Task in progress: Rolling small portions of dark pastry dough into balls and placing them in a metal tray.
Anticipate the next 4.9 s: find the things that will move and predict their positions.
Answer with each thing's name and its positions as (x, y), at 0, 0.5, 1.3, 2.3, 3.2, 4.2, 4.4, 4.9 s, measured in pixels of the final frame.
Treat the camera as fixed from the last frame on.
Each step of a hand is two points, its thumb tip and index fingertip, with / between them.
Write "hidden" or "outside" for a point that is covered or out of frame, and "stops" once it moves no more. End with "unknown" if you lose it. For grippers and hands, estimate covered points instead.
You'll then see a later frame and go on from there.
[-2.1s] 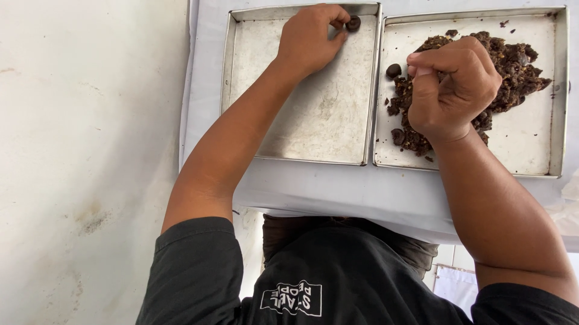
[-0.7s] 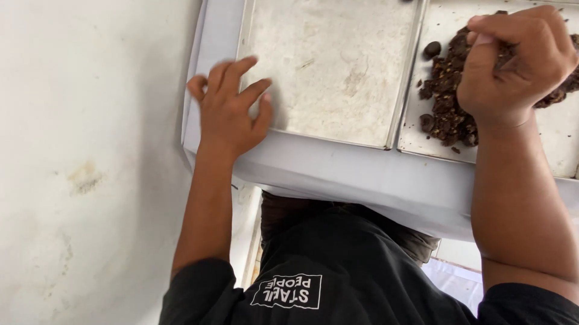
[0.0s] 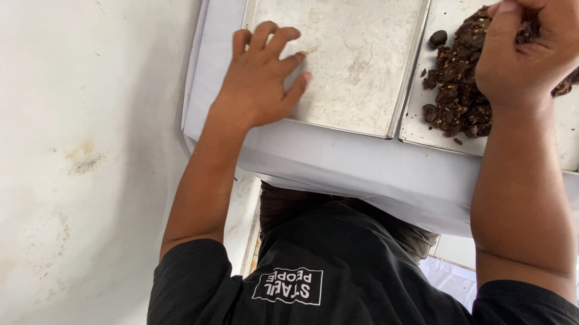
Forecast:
small dark dough ball: (438, 39) (444, 29) (456, 11) (447, 2) (454, 3) (389, 44) (383, 52) outside
left hand: (304, 78)/(299, 64) (484, 38)/(481, 20) (465, 13)/outside outside outside outside outside outside
right hand: (517, 13)/(494, 15) (463, 44)/(465, 25) (481, 1)/outside outside outside (394, 42)/(405, 24) (381, 62)/(388, 36) outside

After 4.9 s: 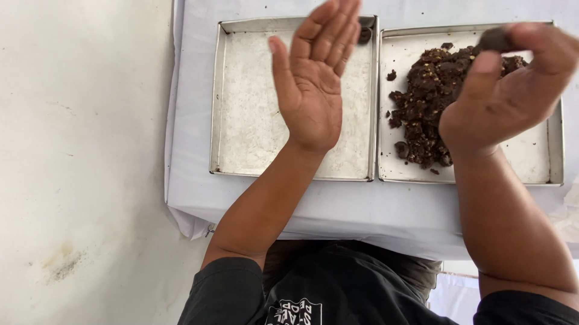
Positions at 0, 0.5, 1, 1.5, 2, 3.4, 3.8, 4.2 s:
small dark dough ball: (494, 41) (453, 59) (355, 106) (351, 104) (353, 103) (341, 104) (347, 106) (347, 105)
left hand: (277, 44)/(338, 24) (266, 50)/(318, 22) (309, 40)/(368, 35) (314, 39)/(378, 35) (321, 39)/(371, 52) (272, 56)/(351, 49) (279, 58)/(362, 57) (285, 58)/(362, 69)
right hand: (480, 55)/(498, 40) (451, 68)/(472, 58) (357, 108)/(358, 101) (353, 107)/(357, 101) (357, 107)/(362, 96) (353, 140)/(390, 161) (351, 143)/(386, 161) (346, 145)/(380, 161)

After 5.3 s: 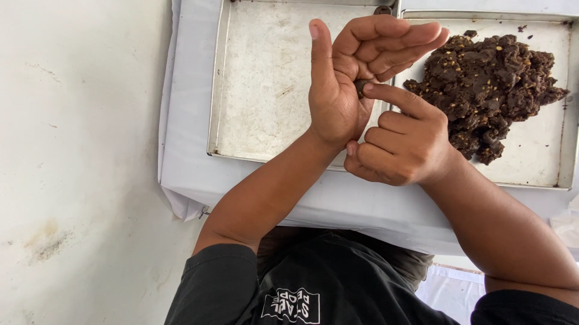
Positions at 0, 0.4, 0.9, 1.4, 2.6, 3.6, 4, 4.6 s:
small dark dough ball: (363, 88) (359, 87) (357, 84) (364, 80) (348, 87) (361, 93) (346, 83) (369, 93)
left hand: (308, 29)/(396, 51) (311, 28)/(393, 57) (312, 26)/(402, 52) (331, 30)/(406, 60) (254, 30)/(361, 4) (299, 38)/(408, 36) (264, 27)/(359, 12) (293, 22)/(405, 21)
right hand: (349, 133)/(380, 151) (347, 136)/(377, 153) (341, 140)/(375, 157) (342, 142)/(374, 156) (341, 148)/(382, 163) (346, 152)/(386, 164) (348, 147)/(386, 161) (365, 105)/(370, 75)

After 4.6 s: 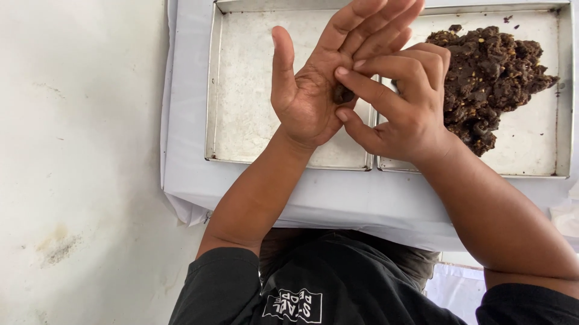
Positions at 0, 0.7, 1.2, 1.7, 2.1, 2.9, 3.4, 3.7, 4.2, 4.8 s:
small dark dough ball: (343, 93) (387, 50) (387, 52) (384, 46) (383, 48) (373, 58) (367, 52) (363, 39) (351, 21) (354, 18)
left hand: (266, 33)/(365, 25) (358, 38)/(367, 31) (381, 56)/(383, 36) (375, 49)/(379, 34) (376, 53)/(378, 33) (371, 61)/(378, 37) (362, 57)/(367, 37) (361, 43)/(365, 24) (349, 23)/(352, 10) (345, 26)/(347, 9)
right hand: (343, 105)/(343, 76) (386, 64)/(401, 41) (381, 56)/(394, 39) (385, 61)/(392, 31) (383, 60)/(392, 32) (384, 65)/(388, 42) (399, 61)/(404, 49) (492, 44)/(529, 29) (474, 47)/(509, 28) (466, 51)/(490, 38)

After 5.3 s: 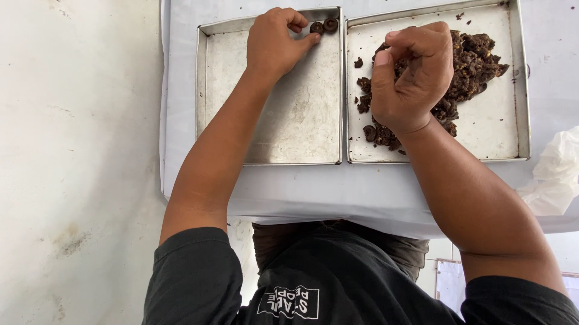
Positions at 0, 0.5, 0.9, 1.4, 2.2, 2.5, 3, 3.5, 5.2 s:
small dark dough ball: (370, 133) (370, 133) (370, 133) (370, 133) (373, 136) (375, 119) (374, 43) (370, 47) hidden
left hand: (314, 38)/(304, 28) (315, 35)/(305, 26) (320, 38)/(309, 25) (372, 66)/(363, 70) (347, 63)/(346, 58) (341, 61)/(340, 65) (301, 41)/(317, 47) (295, 39)/(320, 40) (323, 97)/(346, 61)

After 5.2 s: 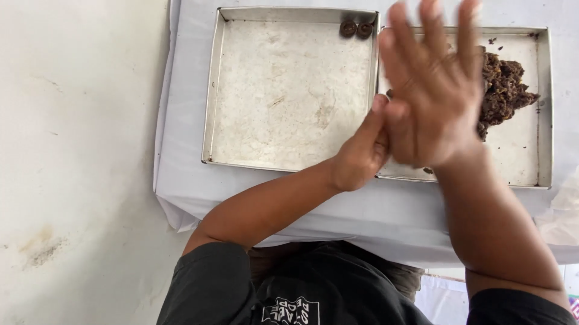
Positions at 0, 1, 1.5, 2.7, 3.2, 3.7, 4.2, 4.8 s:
small dark dough ball: hidden hidden hidden (355, 78) (356, 88) (349, 87) (350, 92) (351, 93)
left hand: (385, 108)/(404, 71) (390, 69)/(432, 48) (376, 60)/(408, 38) (325, 25)/outside (322, 26)/outside (320, 16)/(384, 32) (317, 26)/(392, 40) (320, 40)/(409, 38)
right hand: (402, 102)/(381, 42) (438, 91)/(443, 2) (385, 70)/(384, 5) (364, 91)/(367, 77) (363, 96)/(373, 94) (359, 153)/(365, 131) (348, 149)/(371, 150) (344, 146)/(375, 150)

